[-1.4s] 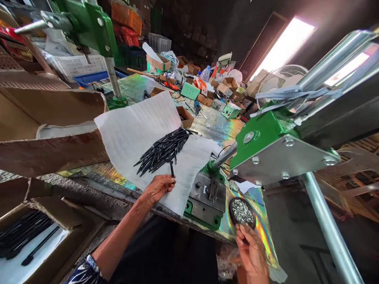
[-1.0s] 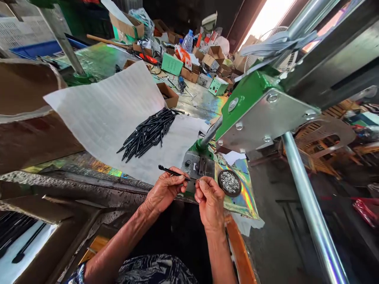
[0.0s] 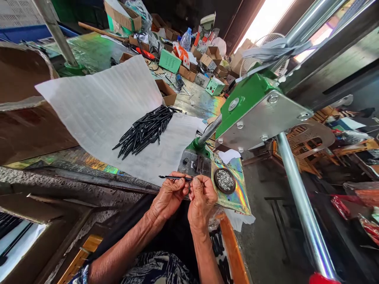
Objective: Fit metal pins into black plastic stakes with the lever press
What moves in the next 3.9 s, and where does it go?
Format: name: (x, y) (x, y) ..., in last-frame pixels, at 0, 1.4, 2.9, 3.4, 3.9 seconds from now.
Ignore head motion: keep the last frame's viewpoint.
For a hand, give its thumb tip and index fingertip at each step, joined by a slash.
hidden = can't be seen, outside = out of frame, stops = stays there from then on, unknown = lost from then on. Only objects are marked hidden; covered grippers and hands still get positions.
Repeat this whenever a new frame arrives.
black plastic stake: (174, 177) (196, 157) (201, 157) (205, 156) (206, 156)
steel press lever with red knob: (304, 205) (304, 205) hidden (267, 187) (257, 183)
left hand: (187, 181)/(185, 178) (199, 160)/(198, 160) (198, 162)/(203, 160) stops
right hand: (196, 179)/(194, 182) (204, 176)/(204, 171) unknown

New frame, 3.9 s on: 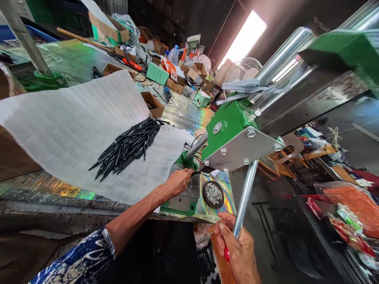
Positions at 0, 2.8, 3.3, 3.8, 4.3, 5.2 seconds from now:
black plastic stake: (194, 173) (150, 180) stops
black plastic stake: hidden hidden (147, 157) (142, 175) (141, 177) (176, 190)
steel press lever with red knob: (243, 204) (284, 229) stops
left hand: (186, 182)/(192, 177) (146, 154)/(149, 154) (150, 160)/(149, 161) (146, 177)/(143, 176) (147, 182)/(146, 180) (189, 195)/(183, 194)

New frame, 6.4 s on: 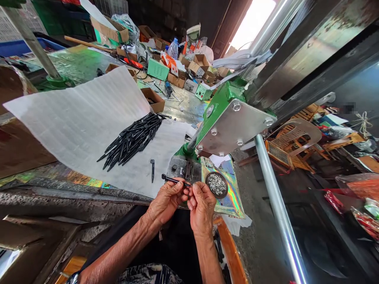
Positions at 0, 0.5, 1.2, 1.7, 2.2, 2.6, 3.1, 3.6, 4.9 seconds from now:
black plastic stake: (176, 181) (173, 181) (171, 175) (181, 165) (183, 161) (185, 162) (189, 162) (195, 161) (193, 163)
steel press lever with red knob: (280, 209) (280, 209) (280, 209) (280, 209) (280, 209) (280, 209) (264, 200) (251, 192) (245, 191)
left hand: (185, 184)/(183, 182) (184, 185)/(182, 181) (184, 179)/(182, 178) (185, 167)/(185, 167) (186, 166)/(185, 165) (186, 167)/(187, 166) (188, 168)/(191, 167) (185, 171)/(191, 166) (185, 170)/(191, 165)
right hand: (196, 184)/(194, 189) (193, 183)/(192, 188) (188, 179)/(187, 185) (186, 181)/(186, 177) (237, 204)/(233, 195) (257, 214)/(249, 204) unknown

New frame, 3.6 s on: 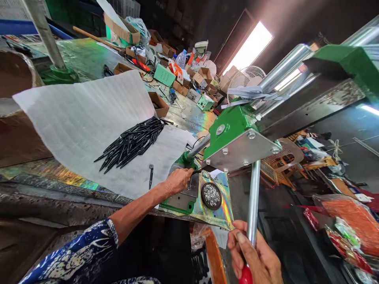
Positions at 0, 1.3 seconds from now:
steel press lever with red knob: (253, 209) (245, 207)
right hand: (239, 230)/(235, 224) (228, 226)/(228, 219)

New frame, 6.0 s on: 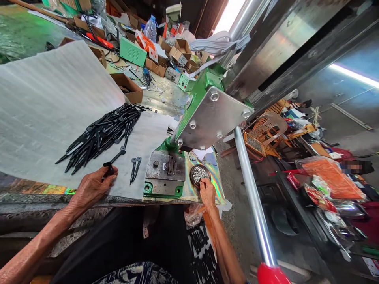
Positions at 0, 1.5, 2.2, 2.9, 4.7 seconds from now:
black plastic stake: hidden (130, 183) (130, 181) (156, 172) (175, 158)
steel press lever with red knob: (253, 195) (253, 195) (253, 195) (253, 195) (235, 187)
right hand: (201, 181)/(200, 183) (148, 193)/(150, 188) (152, 190)/(154, 189) (165, 178)/(169, 177) (218, 213)/(214, 210)

